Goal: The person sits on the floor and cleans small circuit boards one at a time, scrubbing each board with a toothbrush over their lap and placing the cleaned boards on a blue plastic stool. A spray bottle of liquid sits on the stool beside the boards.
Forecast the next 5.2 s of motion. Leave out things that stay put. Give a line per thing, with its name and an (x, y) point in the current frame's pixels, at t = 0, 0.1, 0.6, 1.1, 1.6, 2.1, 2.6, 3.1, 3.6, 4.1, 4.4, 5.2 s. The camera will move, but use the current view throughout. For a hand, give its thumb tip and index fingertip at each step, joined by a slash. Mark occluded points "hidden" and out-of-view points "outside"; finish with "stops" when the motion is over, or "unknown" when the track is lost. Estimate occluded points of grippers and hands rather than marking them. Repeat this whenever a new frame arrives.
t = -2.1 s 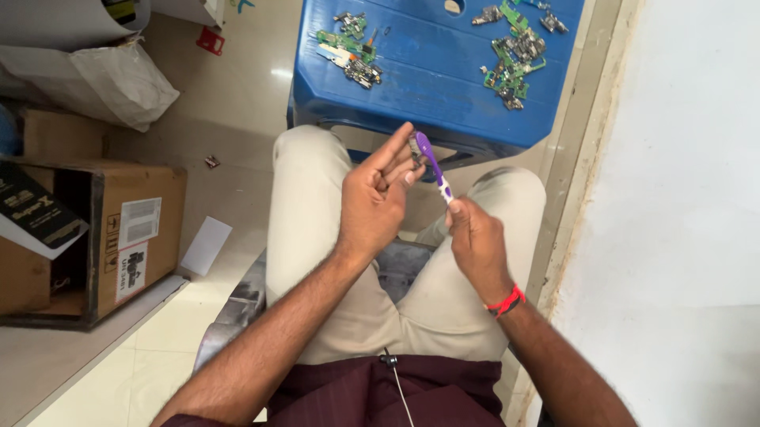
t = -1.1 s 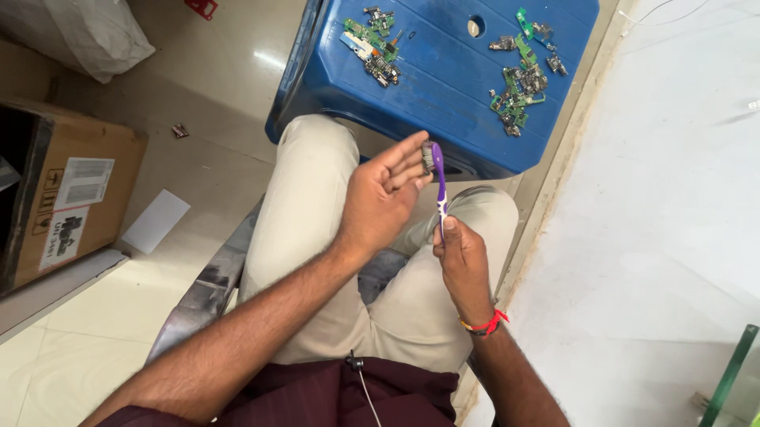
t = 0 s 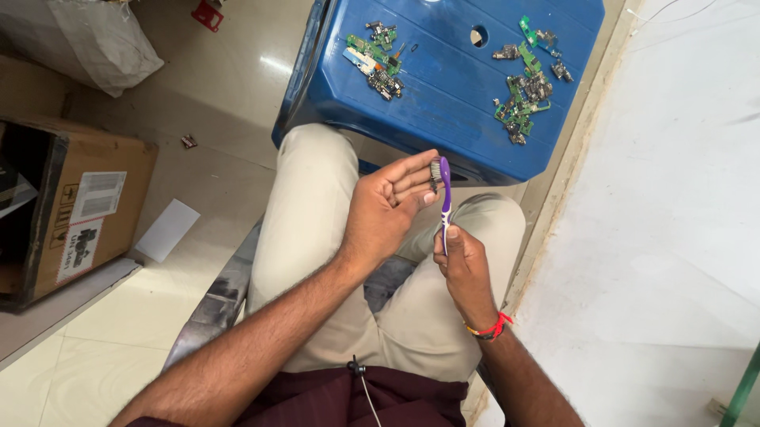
purple and white toothbrush: (445, 217) (448, 218) (454, 219) (457, 221) (449, 219) (440, 222) (434, 220) (426, 221) (426, 215) (430, 222) (428, 225) (463, 210)
small dark circuit board: (433, 183) (435, 184) (448, 188) (451, 183) (447, 184) (441, 185) (429, 180) (416, 177) (415, 167) (431, 179) (425, 177) (400, 133)
left hand: (429, 194)/(432, 153) (431, 194)/(437, 153) (443, 201)/(449, 158) (445, 204)/(454, 160) (442, 205)/(444, 166) (439, 205)/(435, 167) (431, 197)/(429, 166) (411, 180)/(416, 165) (407, 184)/(417, 161) (421, 188)/(428, 171) (427, 190)/(425, 176) (401, 128)/(405, 115)
right hand: (453, 227)/(438, 252) (456, 230)/(440, 253) (464, 231)/(437, 244) (470, 232)/(437, 239) (458, 232)/(431, 234) (449, 233)/(426, 243) (445, 231)/(420, 240) (439, 229)/(415, 238) (434, 231)/(416, 233) (435, 233)/(414, 232) (437, 235)/(412, 237) (474, 219)/(447, 230)

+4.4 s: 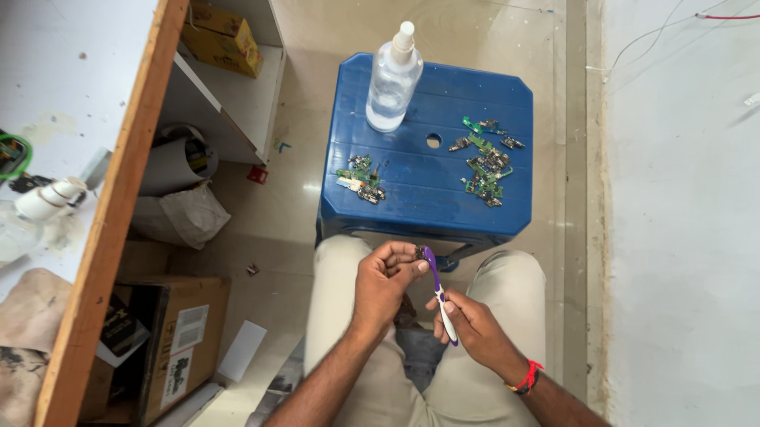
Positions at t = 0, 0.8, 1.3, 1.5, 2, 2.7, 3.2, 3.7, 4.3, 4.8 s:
purple and white toothbrush: (439, 293) (459, 273) (449, 276) (446, 281) (451, 284) (446, 281) (444, 279) (445, 278) (444, 282) (443, 292)
small dark circuit board: (419, 254) (387, 226) (419, 247) (417, 251) (423, 257) (420, 252) (413, 249) (414, 250) (409, 252) (422, 253)
left hand: (424, 264)/(419, 253) (386, 222)/(388, 211) (418, 253)/(420, 236) (419, 253)/(419, 243) (428, 257)/(429, 230) (429, 256)/(430, 233) (420, 253)/(420, 227) (419, 254)/(420, 233) stops
right hand: (447, 300)/(430, 308) (470, 279)/(452, 294) (452, 274)/(444, 291) (449, 278)/(438, 299) (452, 282)/(442, 302) (444, 281)/(438, 288) (444, 277)/(437, 286) (446, 278)/(438, 283) (444, 283)/(436, 289) (441, 293)/(429, 304)

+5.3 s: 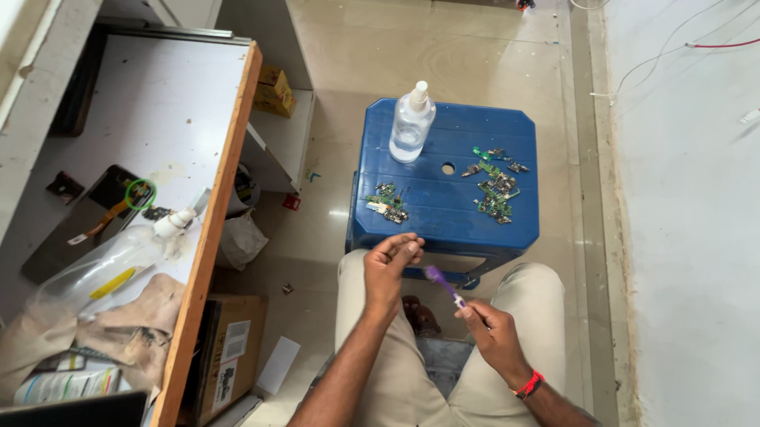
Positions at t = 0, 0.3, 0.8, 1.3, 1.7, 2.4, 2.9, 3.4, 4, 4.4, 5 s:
small dark circuit board: (416, 246) (440, 260) (438, 266) (435, 272) (430, 281) (430, 277) (411, 259) (422, 263) (424, 265) stops
left hand: (417, 243)/(420, 235) (441, 260)/(443, 246) (436, 264)/(440, 251) (430, 274)/(435, 263) (428, 277)/(430, 266) (431, 279)/(435, 267) (411, 262)/(412, 248) (421, 268)/(422, 253) (423, 271)/(422, 259) (424, 269)/(424, 257) (428, 270)/(429, 259)
right hand: (459, 302)/(452, 310) (464, 290)/(446, 292) (466, 297)/(451, 299) (465, 299)/(450, 299) (466, 300)/(457, 295) (469, 310)/(462, 302) (478, 305)/(471, 297) (473, 302)/(465, 297) (473, 304)/(462, 301) (474, 304)/(461, 303) (470, 308)/(456, 307)

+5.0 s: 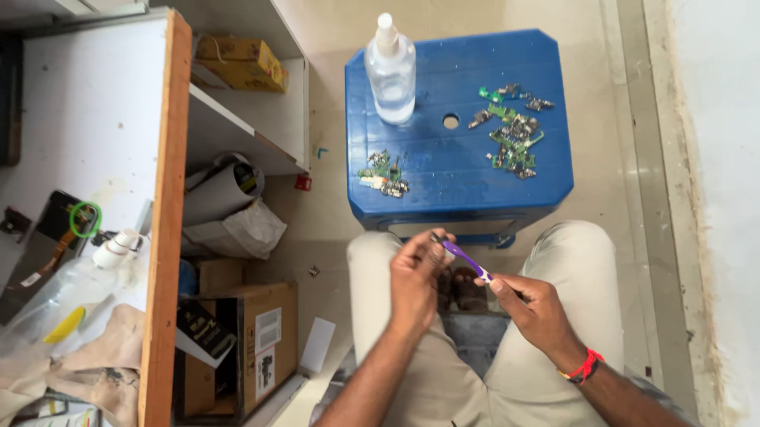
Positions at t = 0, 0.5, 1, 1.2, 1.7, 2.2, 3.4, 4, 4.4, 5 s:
small dark circuit board: (438, 240) (444, 244) (438, 244) (444, 248) (444, 243) (458, 256) (455, 242) (448, 244) stops
left hand: (439, 247)/(440, 233) (443, 252)/(443, 237) (444, 254)/(443, 237) (446, 253)/(446, 237) (442, 250)/(441, 231) (461, 260)/(468, 250) (454, 248)/(458, 235) (450, 247)/(453, 233) (449, 246)/(455, 234) (443, 249)/(444, 226)

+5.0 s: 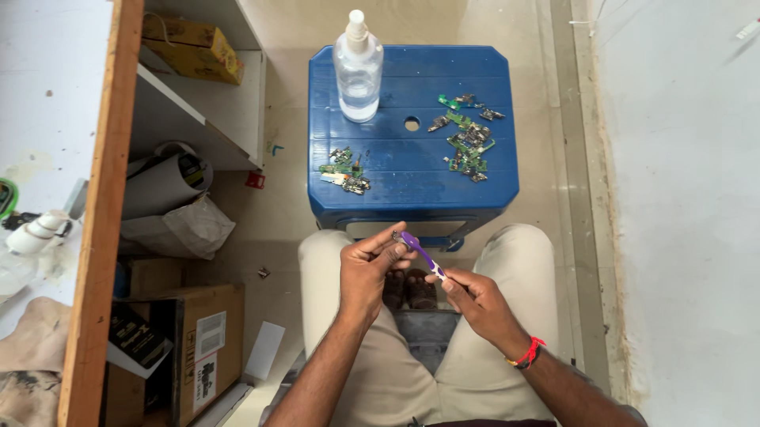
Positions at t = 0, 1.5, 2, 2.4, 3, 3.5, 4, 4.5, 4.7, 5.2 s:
purple and white toothbrush: (438, 272) (455, 261) (447, 264) (451, 260) (441, 269) stops
right hand: (446, 281)/(430, 279) (463, 273)/(448, 262) (455, 277)/(447, 266) (456, 275)/(451, 257) (450, 280)/(444, 263) (450, 280)/(444, 263) (453, 281)/(446, 267) stops

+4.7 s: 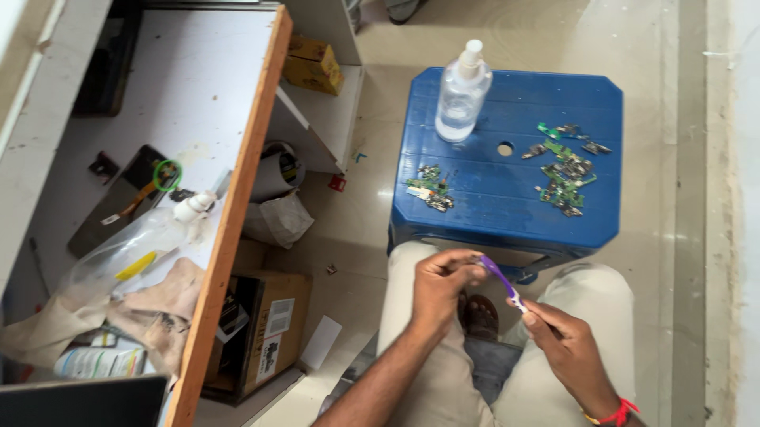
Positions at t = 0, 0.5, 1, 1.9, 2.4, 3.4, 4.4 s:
purple and white toothbrush: (517, 300) (514, 301) (508, 297) (508, 302) (533, 301) (516, 294) (524, 297)
small dark circuit board: (479, 262) (481, 265) (471, 260) (470, 261) (456, 253) (483, 267) (484, 273)
left hand: (480, 270)/(482, 257) (482, 273)/(483, 251) (480, 272)/(487, 255) (480, 273)/(482, 253) (450, 256)/(456, 238) (480, 274)/(481, 245) (479, 273)/(486, 250)
right hand: (528, 319)/(517, 302) (524, 319)/(514, 299) (522, 318)/(512, 299) (521, 319)/(511, 302) (541, 313)/(535, 299) (524, 311)/(520, 288) (533, 313)/(529, 289)

